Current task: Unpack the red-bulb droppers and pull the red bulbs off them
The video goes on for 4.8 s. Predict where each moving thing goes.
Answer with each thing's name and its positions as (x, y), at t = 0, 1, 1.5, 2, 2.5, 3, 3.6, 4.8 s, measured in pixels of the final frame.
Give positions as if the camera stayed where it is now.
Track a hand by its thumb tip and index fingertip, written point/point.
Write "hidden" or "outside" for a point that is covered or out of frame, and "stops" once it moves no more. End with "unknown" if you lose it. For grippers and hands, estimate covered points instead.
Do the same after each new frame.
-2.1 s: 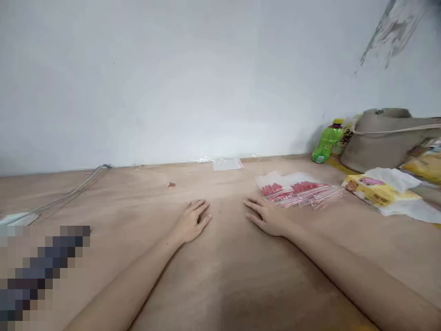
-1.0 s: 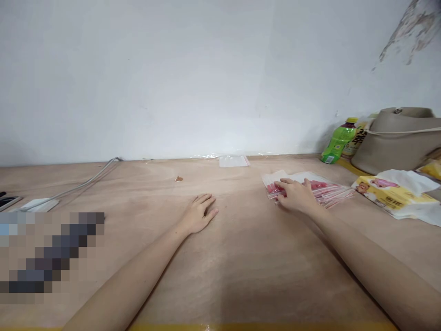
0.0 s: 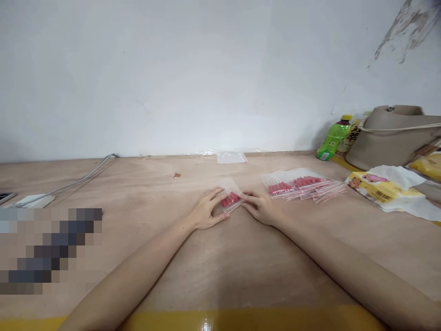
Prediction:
left hand: (228, 215)/(229, 194) (230, 204)/(232, 207) (234, 201)/(237, 204) (232, 200)/(233, 205) (233, 201)/(234, 204) (229, 197)/(231, 201) (229, 202)/(230, 195) (227, 206)/(230, 194)
right hand: (245, 205)/(238, 196) (242, 199)/(239, 202) (242, 200)/(240, 203) (238, 200)/(237, 204) (239, 200)/(237, 203) (233, 203)/(233, 205) (245, 197)/(245, 199) (237, 201)/(235, 193)

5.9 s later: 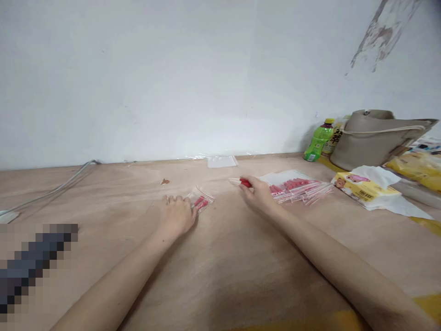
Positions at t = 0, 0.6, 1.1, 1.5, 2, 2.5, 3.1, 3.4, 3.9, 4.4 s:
clear zip bag: (197, 200) (192, 201) (196, 202) (192, 207) (200, 219) (199, 221) (200, 219) (189, 223) (145, 211) (134, 208)
bunch of three red-bulb droppers: (243, 183) (221, 192) (222, 193) stops
pair of red-bulb droppers: hidden hidden hidden hidden (206, 222) (207, 225) (219, 213) (230, 192) (218, 186) (215, 186)
left hand: (198, 205)/(190, 204) (200, 202)/(199, 192) (204, 204)/(205, 193) (201, 218)/(202, 201) (201, 228)/(208, 207) (203, 231)/(210, 208) (203, 230)/(211, 211) (190, 233)/(188, 223) (181, 215)/(178, 202) (177, 193)/(164, 188)
right hand: (242, 184)/(239, 177) (225, 199)/(221, 192) (229, 193)/(223, 189) (224, 204)/(219, 203) (218, 221)/(215, 220) (213, 233)/(214, 224) (223, 214)/(223, 209) (238, 184)/(235, 182) (219, 190)/(212, 188) (215, 197)/(212, 194)

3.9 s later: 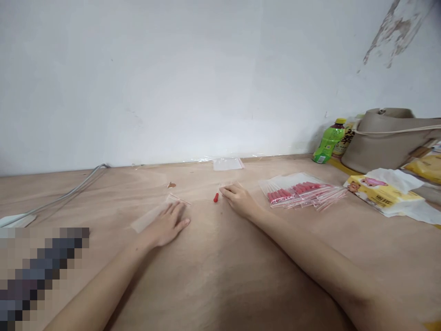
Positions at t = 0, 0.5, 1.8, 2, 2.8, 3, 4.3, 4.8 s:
clear zip bag: (153, 216) (143, 212) (149, 210) stops
clear zip bag: hidden hidden (277, 184) (274, 190) (255, 201) (257, 211) (214, 232) (215, 231)
left hand: (188, 220)/(185, 206) (184, 197)/(171, 192) (221, 198)/(221, 195) (223, 200)/(222, 193) (226, 206)/(224, 192) (225, 205)/(224, 191) (225, 215)/(235, 214) (229, 216)/(233, 220)
right hand: (226, 194)/(219, 192) (222, 201)/(218, 198) (258, 197)/(256, 196) (282, 209)/(271, 199) (260, 212)/(253, 214) (264, 226)/(260, 229) (232, 220)/(234, 227) (233, 217)/(236, 226)

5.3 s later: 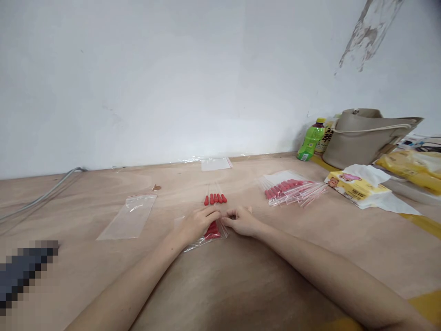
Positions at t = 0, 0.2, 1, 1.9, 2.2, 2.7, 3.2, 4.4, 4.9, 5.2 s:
clear zip bag: (203, 234) (203, 234) (206, 234) (209, 229) stops
pair of red-bulb droppers: hidden hidden hidden (214, 222) (214, 222) (225, 211) (238, 173) (203, 199) stops
left hand: (216, 218)/(221, 220) (218, 219)/(223, 220) (215, 217)/(219, 219) (210, 239)/(212, 212) (211, 239)/(215, 216) (209, 237)/(213, 216) (191, 195)/(196, 196) (192, 184)/(198, 180) (208, 209)/(211, 195) (211, 241)/(219, 219)
right hand: (221, 219)/(223, 227) (221, 217)/(224, 227) (229, 218)/(228, 218) (221, 222)/(222, 225) (218, 228)/(219, 221) (230, 210)/(229, 208) (244, 176)/(244, 171) (237, 201)/(236, 202) (233, 219)/(231, 221) (227, 230)/(227, 229)

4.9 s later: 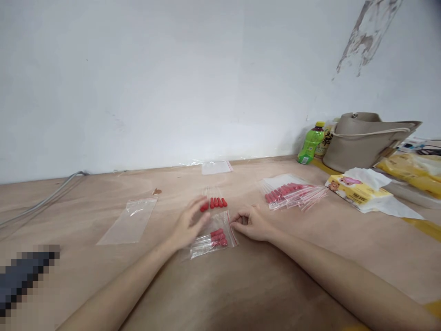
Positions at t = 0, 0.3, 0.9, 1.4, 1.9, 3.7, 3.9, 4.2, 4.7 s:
clear zip bag: (210, 237) (212, 235) (211, 235) (213, 236) (197, 243) (143, 240) (135, 228) stops
bunch of three red-bulb droppers: (214, 240) (214, 240) (217, 236) (230, 230) (233, 227) (245, 214) (244, 212) (234, 195) (189, 197)
left hand: (208, 213)/(211, 199) (212, 246)/(219, 223) (213, 244)/(220, 220) (213, 252)/(221, 225) (211, 258)/(214, 234) (150, 209)/(146, 211) (144, 201)/(139, 202) (171, 214)/(168, 205) (173, 189)/(189, 189)
right hand: (233, 223)/(232, 226) (227, 234)/(227, 234) (226, 244)/(221, 231) (235, 239)/(231, 234) (238, 234)/(237, 230) (249, 219)/(243, 209) (249, 218)/(243, 209) (239, 199)/(236, 191) (189, 205)/(184, 205)

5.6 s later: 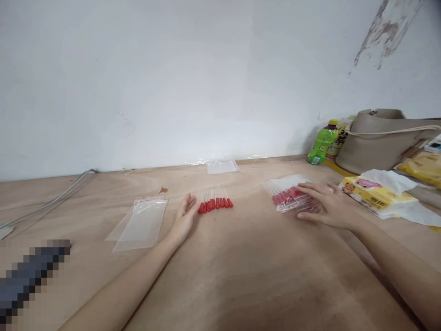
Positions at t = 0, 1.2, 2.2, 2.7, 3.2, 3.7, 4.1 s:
clear zip bag: (295, 196) (281, 210) (216, 257) stops
right hand: (300, 211)/(295, 188) (304, 191)/(301, 194) (247, 240)/(246, 240) (242, 239)/(238, 244) (244, 237)/(240, 240) (243, 241)/(243, 246) (243, 240)/(243, 246)

